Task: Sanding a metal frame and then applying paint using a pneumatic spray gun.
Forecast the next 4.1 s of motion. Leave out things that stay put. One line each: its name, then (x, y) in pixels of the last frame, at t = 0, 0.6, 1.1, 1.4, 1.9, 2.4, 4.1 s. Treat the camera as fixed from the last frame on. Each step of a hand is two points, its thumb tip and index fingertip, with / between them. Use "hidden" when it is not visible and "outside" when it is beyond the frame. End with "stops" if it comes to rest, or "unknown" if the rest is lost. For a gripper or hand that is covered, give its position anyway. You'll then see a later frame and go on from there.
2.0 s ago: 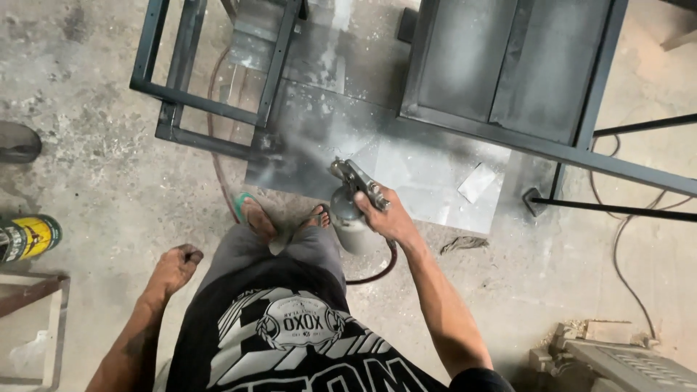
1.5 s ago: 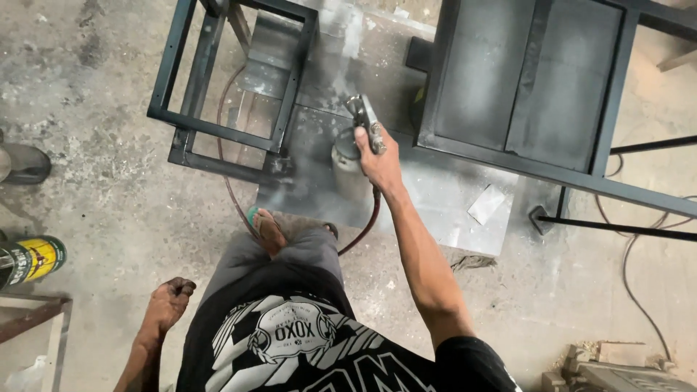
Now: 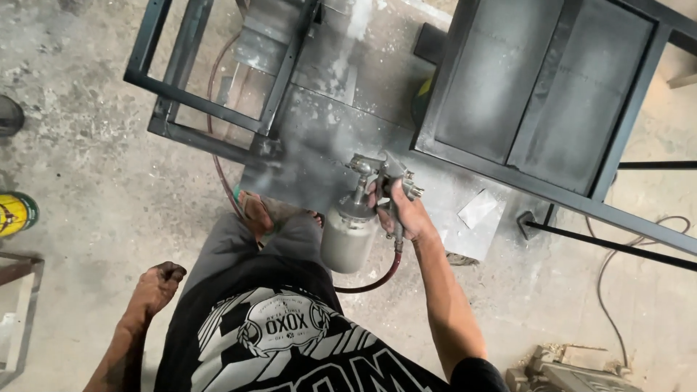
metal spray gun with paint cup: (365, 209) (367, 209) (370, 224) (364, 209) (333, 219) (257, 253) (31, 119)
red air hose: (381, 281) (388, 279) (391, 293) (378, 281) (344, 289) (147, 245) outside
left hand: (181, 271)/(186, 271) (195, 272)/(198, 273) (199, 274)/(201, 275) (197, 274)/(199, 273) (165, 318)/(166, 315) (131, 342)/(141, 342) outside
right hand: (399, 179)/(375, 192) (392, 179)/(374, 199) (399, 209)/(379, 222) (374, 199)/(373, 232) (339, 229)/(335, 207) (251, 258)/(265, 239) (37, 85)/(60, 121)

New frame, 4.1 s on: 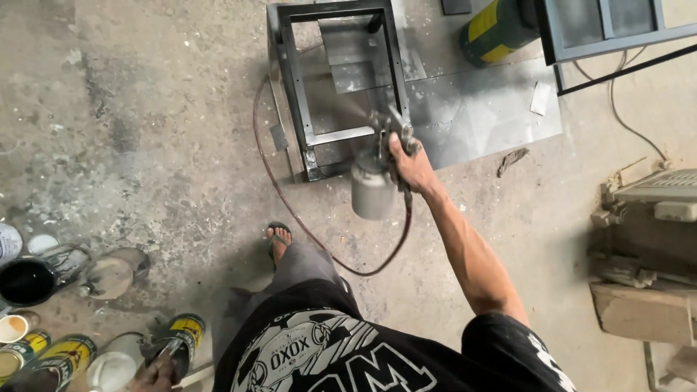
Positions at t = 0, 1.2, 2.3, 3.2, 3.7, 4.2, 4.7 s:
metal spray gun with paint cup: (380, 163) (297, 91) (178, 52) outside (121, 57) (143, 69) (130, 58)
red air hose: (332, 259) (202, 133) outside outside outside outside outside
left hand: (178, 377)/(177, 350) (75, 231)/(78, 240) (53, 42)/(54, 53) outside outside outside outside
right hand: (390, 135)/(390, 157) (296, 71)/(304, 94) (167, 39)/(182, 57) outside (139, 46)/(143, 71) (157, 60)/(162, 78) (137, 47)/(139, 59)

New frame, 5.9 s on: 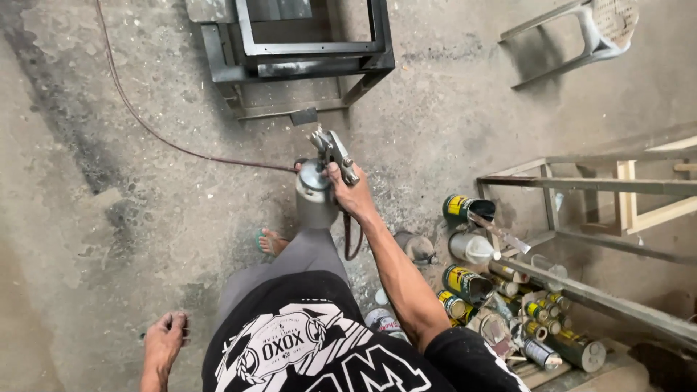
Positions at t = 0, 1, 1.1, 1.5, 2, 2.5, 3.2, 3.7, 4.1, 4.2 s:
metal spray gun with paint cup: (323, 176) (297, 165) (289, 163) (262, 185) (127, 71) outside outside outside outside outside
red air hose: (207, 158) (205, 165) (195, 166) (139, 177) outside outside outside outside outside outside
left hand: (181, 311)/(190, 316) (184, 315)/(191, 321) (181, 322)/(190, 326) (175, 330)/(184, 335) (147, 202)/(156, 205) outside outside outside outside outside
right hand: (330, 163)/(326, 168) (286, 165)/(300, 172) (278, 166)/(293, 171) (244, 194)/(255, 177) (111, 74)/(141, 70) outside outside outside outside outside

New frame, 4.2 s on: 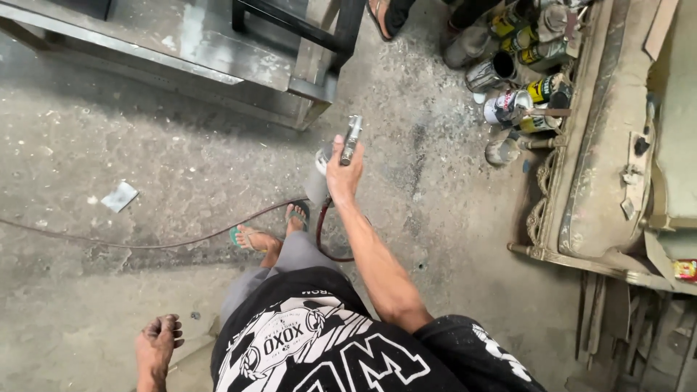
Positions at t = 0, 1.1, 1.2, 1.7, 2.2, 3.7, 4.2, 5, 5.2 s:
metal spray gun with paint cup: (335, 155) (275, 129) (277, 130) (272, 115) (247, 113) (284, 125) (306, 158) (107, 43) (94, 19)
red air hose: (174, 244) (158, 234) (163, 233) (176, 220) (122, 219) outside outside outside outside
left hand: (169, 316)/(180, 319) (167, 338)/(178, 343) (164, 330)/(177, 334) (196, 323)/(206, 328) (182, 326)/(187, 341) (15, 246)/(24, 256) (95, 220)/(104, 229) outside outside
right hand: (338, 141)/(340, 147) (296, 99)/(287, 114) (294, 97)/(286, 114) (261, 116)/(271, 122) (226, 114)/(242, 119) (274, 115)/(281, 127) (305, 153)/(311, 157) (75, 32)/(105, 43) outside/(89, 20)

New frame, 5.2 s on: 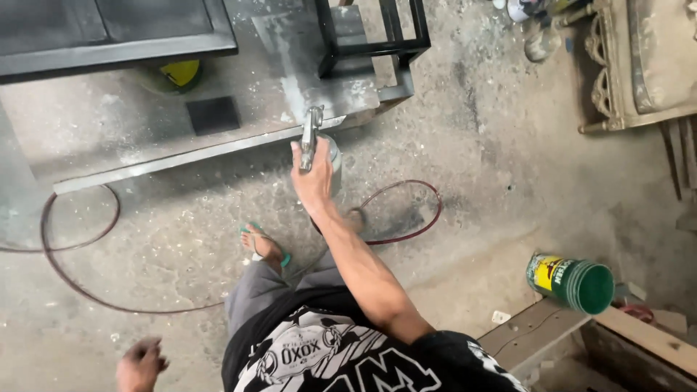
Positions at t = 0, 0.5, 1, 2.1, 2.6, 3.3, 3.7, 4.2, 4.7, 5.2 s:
metal spray gun with paint cup: (316, 145) (291, 133) (288, 140) (278, 11) (273, 1) (276, 13) (282, 122) (290, 158) (316, 170) (347, 226)
red air hose: (125, 309) (91, 292) (47, 290) (84, 230) (85, 226) (76, 212) (63, 251) (49, 287) (58, 319) (132, 389)
left hand: (159, 342)/(165, 335) (187, 322)/(197, 316) (139, 307)/(151, 304) (196, 284)/(204, 279) (198, 287)/(205, 285) (194, 272)/(203, 267) (171, 286)/(181, 282) (167, 286)/(179, 281) (178, 296)/(184, 302) (344, 259)/(350, 261)
right hand: (296, 145)/(309, 147) (275, 129)/(290, 131) (281, 132)/(290, 137) outside/(276, 6) outside/(271, 0) (263, 6)/(275, 17) (275, 117)/(286, 124) (279, 158)/(290, 157) (308, 165)/(317, 166) (355, 217)/(349, 225)

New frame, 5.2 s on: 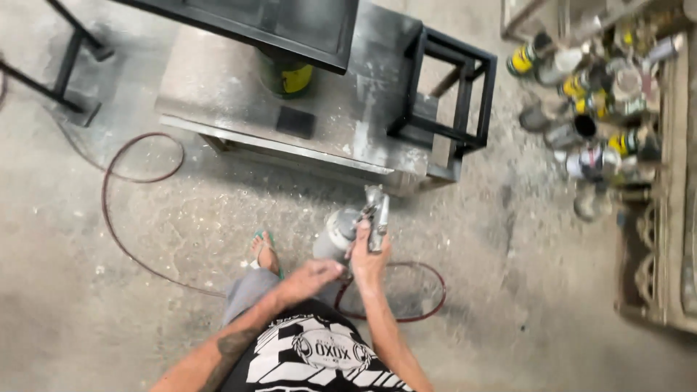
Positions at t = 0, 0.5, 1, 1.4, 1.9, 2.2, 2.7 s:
metal spray gun with paint cup: (355, 226) (310, 244) (180, 258) (97, 219) (61, 143) (24, 128) outside
red air hose: (125, 250) (105, 299) (9, 289) outside outside outside outside
left hand: (337, 267)/(340, 274) (319, 281)/(332, 280) (217, 293)/(228, 299) (153, 263)/(174, 259) (104, 199)/(132, 202) (81, 186)/(91, 196) outside
right hand: (365, 220)/(357, 228) (316, 243)/(316, 238) (186, 253)/(186, 257) (98, 213)/(111, 216) (57, 128)/(77, 139) (21, 109)/(40, 121) outside

